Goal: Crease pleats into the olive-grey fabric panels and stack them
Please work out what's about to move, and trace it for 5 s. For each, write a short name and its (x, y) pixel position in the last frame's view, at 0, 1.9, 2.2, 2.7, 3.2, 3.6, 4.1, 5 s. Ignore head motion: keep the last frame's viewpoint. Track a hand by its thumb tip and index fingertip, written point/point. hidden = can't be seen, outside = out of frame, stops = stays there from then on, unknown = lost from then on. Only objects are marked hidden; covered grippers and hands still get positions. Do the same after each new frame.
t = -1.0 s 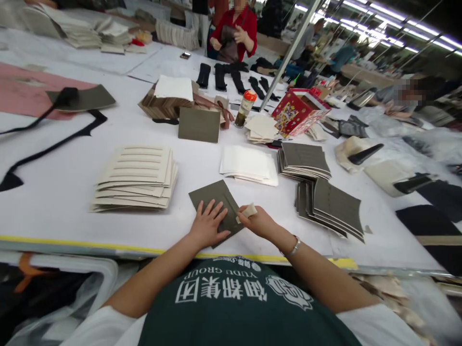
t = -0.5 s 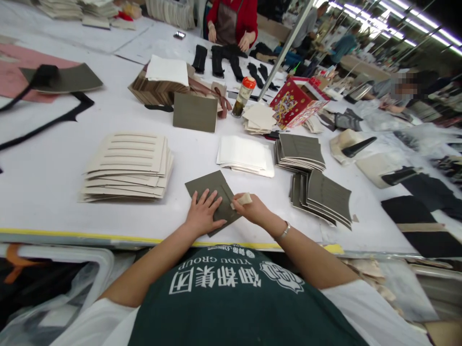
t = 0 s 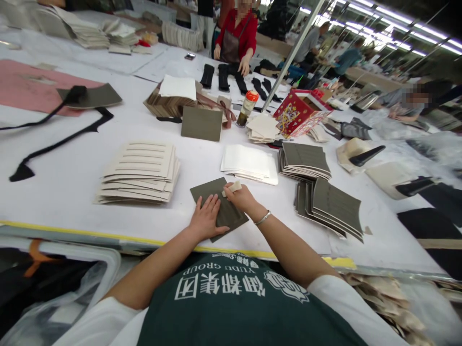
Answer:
flat cream creasing tool: (232, 189) (238, 209) (225, 192) (221, 192) (219, 192) (225, 206) (223, 216) (216, 209)
left hand: (227, 227)/(220, 200) (222, 231)/(215, 200) (214, 233)/(210, 199) (215, 234)/(210, 199) (213, 236)/(208, 197) (213, 236)/(208, 197) (205, 234)/(205, 200) unknown
right hand: (226, 190)/(225, 193) (231, 215)/(231, 221) (221, 195)/(218, 199) (216, 197)/(214, 201) (214, 196)/(212, 201) (217, 208)/(217, 214) (215, 219)/(214, 226) (207, 210)/(206, 216)

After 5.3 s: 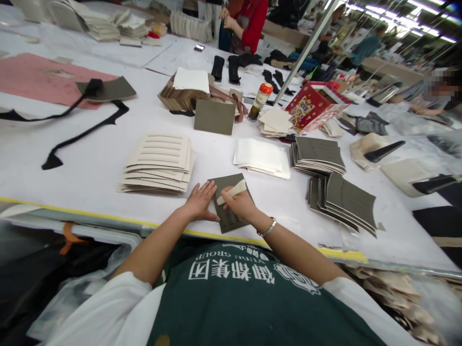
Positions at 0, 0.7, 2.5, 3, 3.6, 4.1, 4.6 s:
olive-grey pleated panel: (232, 202) (238, 202) hidden hidden (360, 198) stops
flat cream creasing tool: (232, 192) (295, 217) hidden hidden (295, 195) hidden hidden
cream ribbed backing panel: (159, 152) (159, 152) (159, 152) (170, 157) (163, 143) (249, 199) (260, 194)
left hand: (219, 220)/(217, 187) (225, 191)/(220, 175) (255, 194)/(251, 200) (175, 175)/(167, 157) (146, 137)/(146, 127) (248, 218)/(253, 210) (254, 164)/(253, 156)
right hand: (223, 196)/(220, 201) (286, 213)/(283, 217) unknown

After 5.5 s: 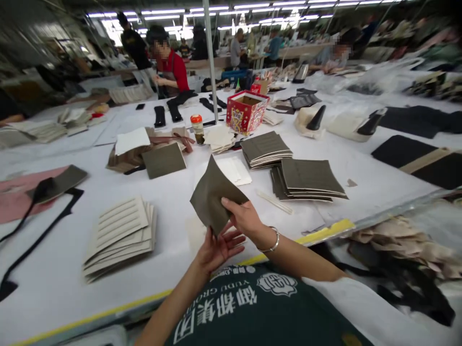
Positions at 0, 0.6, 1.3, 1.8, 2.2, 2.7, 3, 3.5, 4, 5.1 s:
olive-grey panel with white backing: (216, 196) (213, 220) (215, 226) (217, 226) (217, 226) (218, 227) (218, 229) (218, 229) (220, 228) (220, 225)
left hand: (210, 223)/(229, 224) (204, 236)/(197, 230) (206, 240)/(199, 235) (207, 240)/(200, 235) (207, 240)/(200, 235) (207, 241)/(201, 236) (203, 245)/(201, 245) (204, 247)/(203, 250) (203, 249)/(198, 238) (246, 235)/(243, 237)
right hand: (222, 199)/(216, 195) (236, 228)/(243, 230) (244, 233)/(250, 239) (247, 234)/(251, 238) (247, 233)/(250, 237) (245, 234)/(248, 236) (245, 235)/(249, 239) (245, 237)/(250, 240) (244, 236)/(250, 240) (242, 220)/(242, 222)

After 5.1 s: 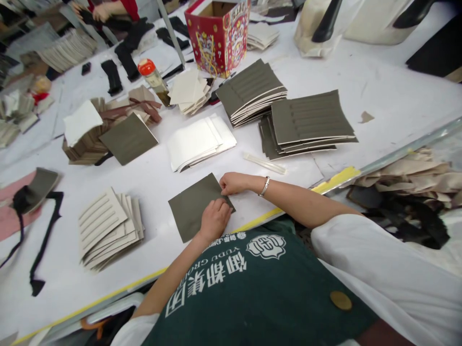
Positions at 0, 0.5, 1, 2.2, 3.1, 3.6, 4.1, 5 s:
olive-grey panel with white backing: (201, 206) (200, 206) (201, 206) (184, 209) (155, 248) (189, 212) (193, 202) (195, 202)
left hand: (230, 209)/(228, 211) (230, 213)/(227, 214) (228, 212)/(227, 213) (182, 227)/(173, 215) unknown
right hand: (225, 194)/(226, 195) (226, 202)/(232, 202) (227, 203)/(233, 205) (185, 220)/(187, 215) (178, 227)/(183, 224) (211, 207)/(220, 207) (222, 206)/(227, 208) (226, 206)/(230, 207)

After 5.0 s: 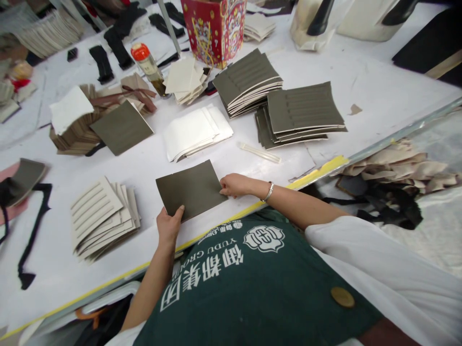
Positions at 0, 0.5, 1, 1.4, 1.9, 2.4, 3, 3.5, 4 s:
left hand: (182, 206)/(176, 203) (182, 206)/(175, 202) (182, 206)/(175, 202) (182, 207)/(177, 203) (178, 216)/(177, 219) (178, 216)/(176, 222) (187, 225)/(193, 214) (213, 216)/(219, 206) (223, 208)/(225, 200)
right hand: (222, 193)/(226, 194) (221, 194)/(224, 194) (221, 194)/(224, 194) (222, 195)/(225, 194) (221, 197)/(226, 197) (222, 198)/(226, 197) (221, 197)/(225, 195) (222, 196)/(225, 194) (215, 185)/(221, 186)

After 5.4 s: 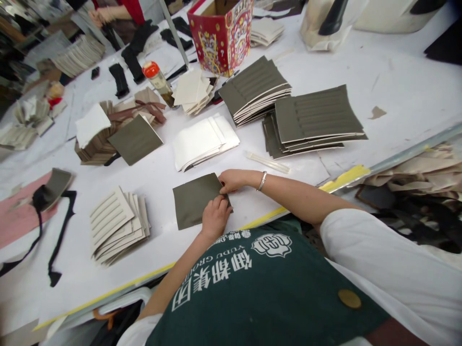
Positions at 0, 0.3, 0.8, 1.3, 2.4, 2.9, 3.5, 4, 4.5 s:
left hand: (230, 207)/(227, 206) (229, 208)/(226, 206) (229, 208)/(226, 206) (229, 208)/(226, 206) (229, 208)/(228, 205) (228, 210)/(227, 206) (225, 217)/(228, 216) (226, 215)/(226, 216) (228, 215)/(229, 213)
right hand: (224, 191)/(228, 191) (223, 183)/(223, 183) (221, 184)/(223, 184) (224, 184)/(224, 184) (220, 175)/(225, 173) (229, 175)/(232, 177) (239, 220)/(234, 216) (239, 221)/(234, 217) (240, 213)/(238, 210)

